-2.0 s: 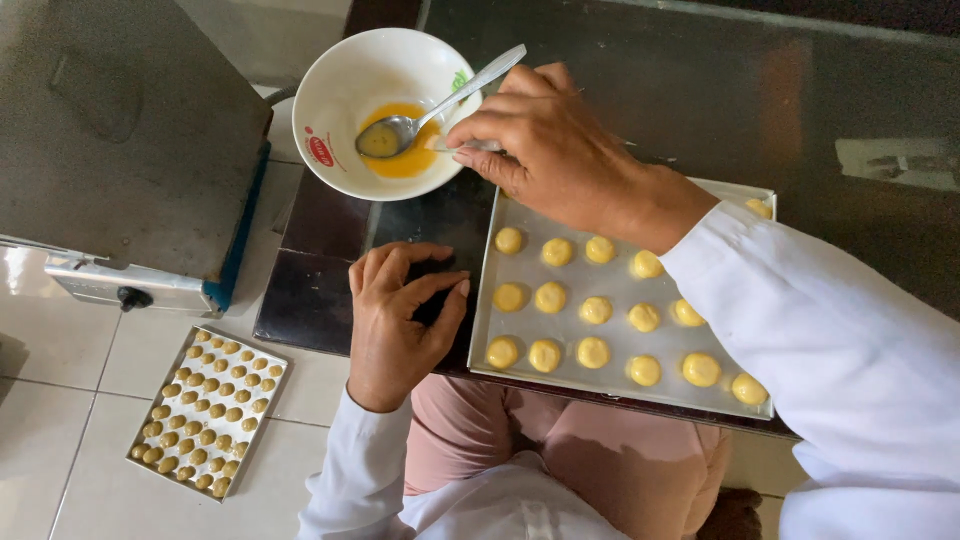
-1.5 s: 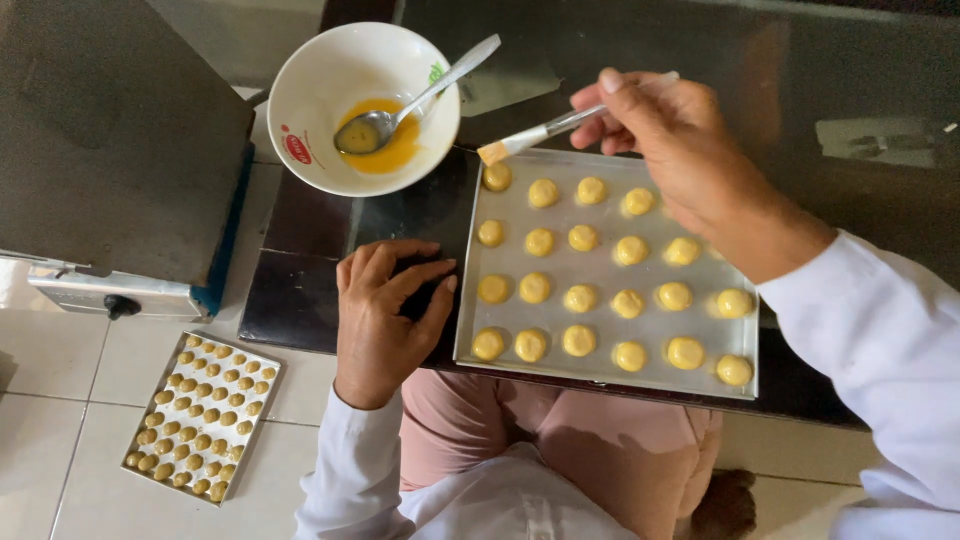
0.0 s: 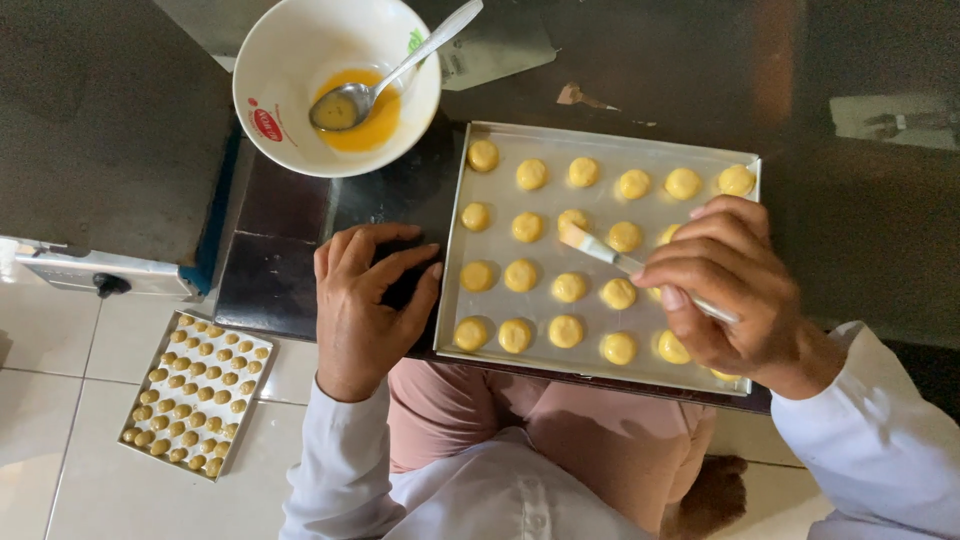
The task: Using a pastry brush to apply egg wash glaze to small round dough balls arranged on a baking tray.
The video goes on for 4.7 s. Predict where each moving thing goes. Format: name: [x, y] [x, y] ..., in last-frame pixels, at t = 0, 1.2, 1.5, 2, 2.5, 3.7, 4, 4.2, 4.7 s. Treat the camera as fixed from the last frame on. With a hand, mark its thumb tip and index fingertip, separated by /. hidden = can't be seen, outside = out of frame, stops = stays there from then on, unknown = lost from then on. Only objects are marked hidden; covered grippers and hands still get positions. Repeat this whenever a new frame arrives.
pastry brush with clear handle: [648, 274] [645, 167] [426, 102] [525, 82] [663, 317] [679, 349] [689, 382] [648, 407] [676, 433]
right hand: [662, 286]/[644, 288] [662, 154]/[637, 167] [393, 113]/[409, 109] [551, 48]/[536, 68] [688, 334]/[663, 326] [696, 361]/[681, 360] [702, 390]/[691, 378] [658, 433]/[645, 413] [682, 449]/[676, 429]

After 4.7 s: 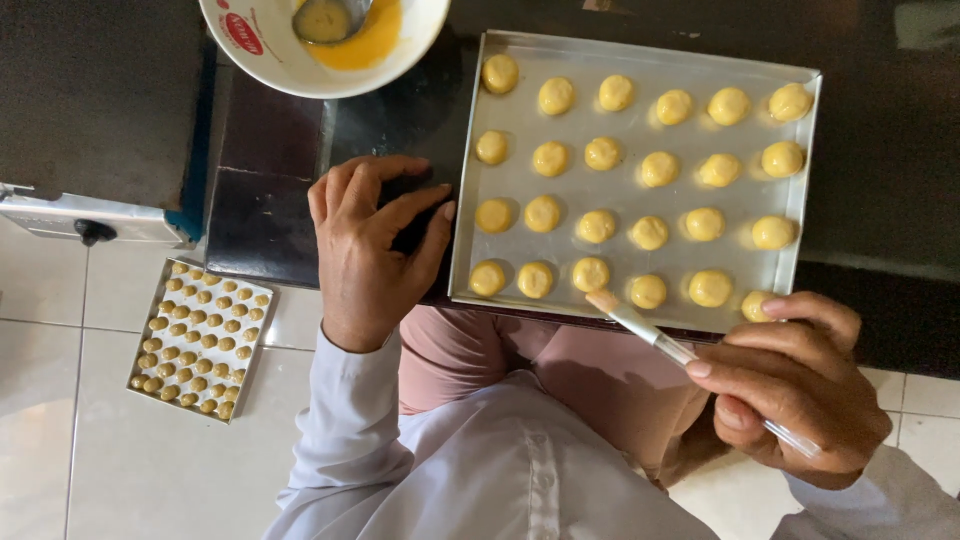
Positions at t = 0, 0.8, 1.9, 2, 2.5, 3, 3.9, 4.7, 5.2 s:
pastry brush with clear handle: [702, 372] [690, 394] [657, 383] [696, 374] [719, 185] outside [797, 141] [827, 116] [803, 140]
right hand: [708, 388]/[702, 367] [684, 427]/[698, 398] [655, 414]/[649, 390] [699, 400]/[689, 379] [708, 193]/[698, 178] outside [809, 148]/[783, 149] [846, 103]/[824, 107] [807, 135]/[810, 134]

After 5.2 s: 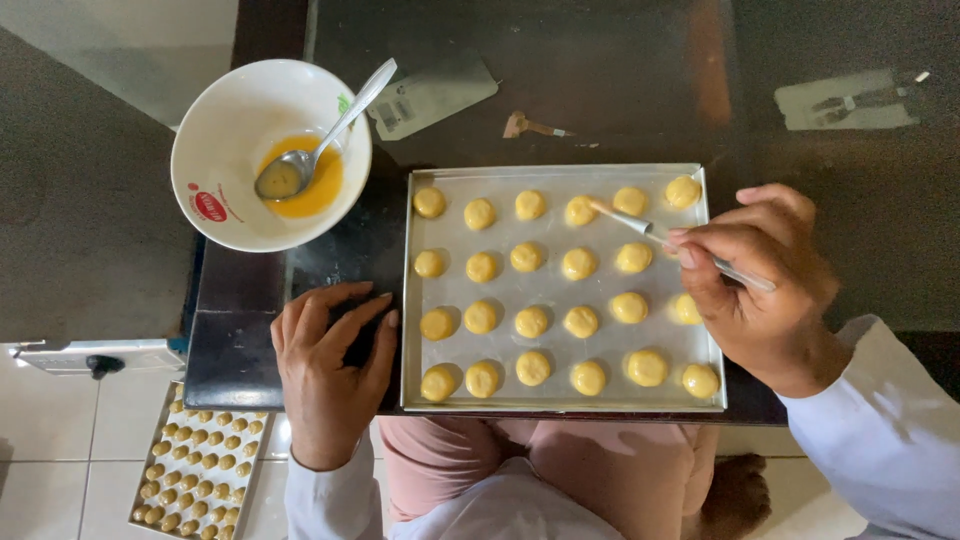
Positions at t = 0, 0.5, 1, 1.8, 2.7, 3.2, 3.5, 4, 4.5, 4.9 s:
pastry brush with clear handle: [681, 246] [640, 308] [663, 354] [692, 295] [687, 270] [646, 380] [649, 348] [661, 376] [659, 369] [647, 426]
right hand: [683, 242]/[684, 241] [640, 323]/[636, 308] [667, 345]/[667, 353] [686, 282]/[689, 288] [673, 252]/[696, 267] [651, 395]/[640, 386] [650, 362]/[641, 351] [652, 374]/[656, 372] [652, 375]/[659, 375] [642, 426]/[644, 423]

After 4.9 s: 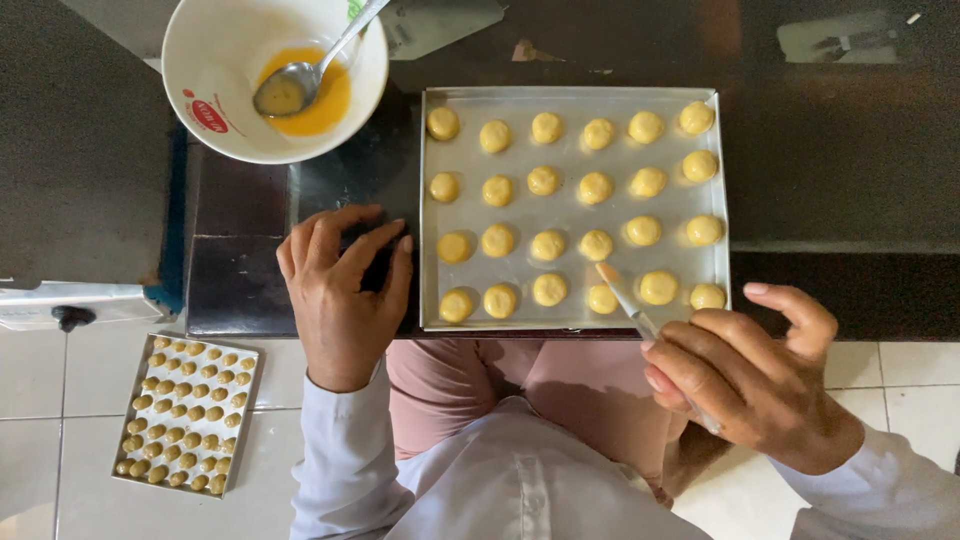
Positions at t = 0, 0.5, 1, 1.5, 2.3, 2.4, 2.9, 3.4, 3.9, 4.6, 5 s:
pastry brush with clear handle: [657, 347] [511, 77] [397, 23] [782, 91] [731, 150] [737, 169] [774, 160] [755, 182] [743, 196] [729, 185] [727, 216]
right hand: [651, 347]/[655, 343] [515, 96]/[496, 70] outside/[381, 10] [839, 53]/[783, 82] [739, 147]/[722, 156] [745, 160]/[719, 175] [781, 134]/[770, 154] [739, 188]/[756, 186] [759, 193]/[735, 212] [735, 193]/[722, 195] [736, 229]/[715, 220]

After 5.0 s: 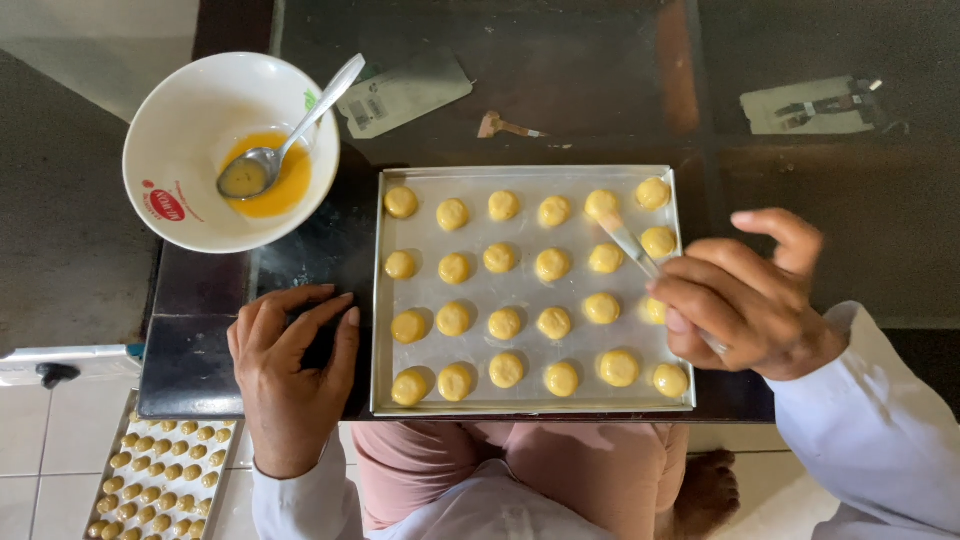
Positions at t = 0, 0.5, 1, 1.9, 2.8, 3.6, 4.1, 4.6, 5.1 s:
pastry brush with clear handle: [665, 285] [677, 226] [691, 231] [675, 260] [696, 317] [704, 308] [673, 325] [658, 340] [732, 226]
right hand: [671, 300]/[655, 289] [690, 227]/[672, 234] [708, 228]/[685, 238] [681, 256]/[677, 255] [704, 316]/[698, 313] [716, 297]/[705, 305] [672, 338]/[672, 328] [651, 357]/[655, 343] [796, 192]/[756, 212]

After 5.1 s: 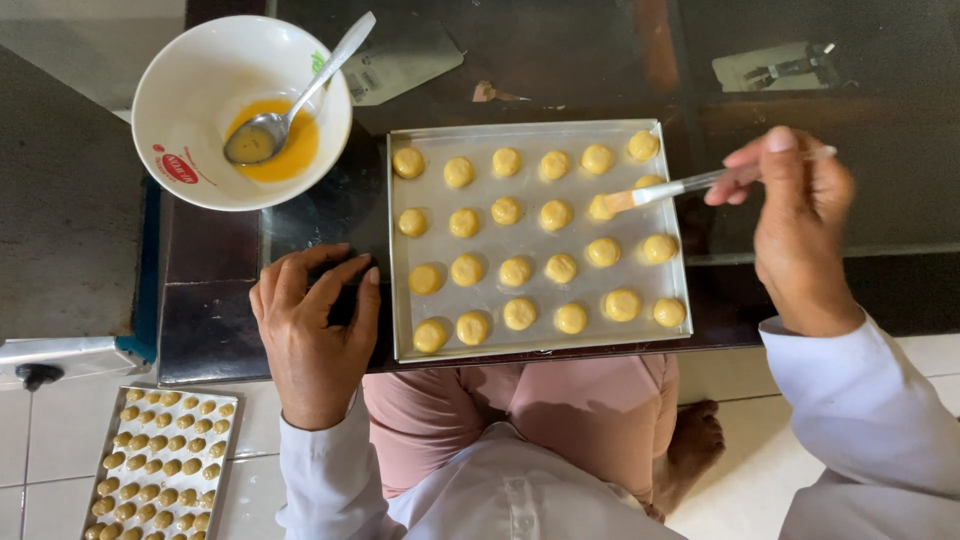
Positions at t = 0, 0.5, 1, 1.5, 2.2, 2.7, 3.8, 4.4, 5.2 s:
pastry brush with clear handle: [720, 179] [754, 171] [667, 271] [587, 110] [376, 81] [722, 232] [665, 306] [690, 344] [496, 131]
right hand: [779, 141]/[742, 165] [818, 136]/[776, 164] [681, 284]/[667, 268] [627, 80]/[600, 82] [382, 38]/[380, 73] [753, 236]/[730, 229] [682, 318]/[663, 316] [715, 355]/[696, 345] [511, 126]/[483, 121]

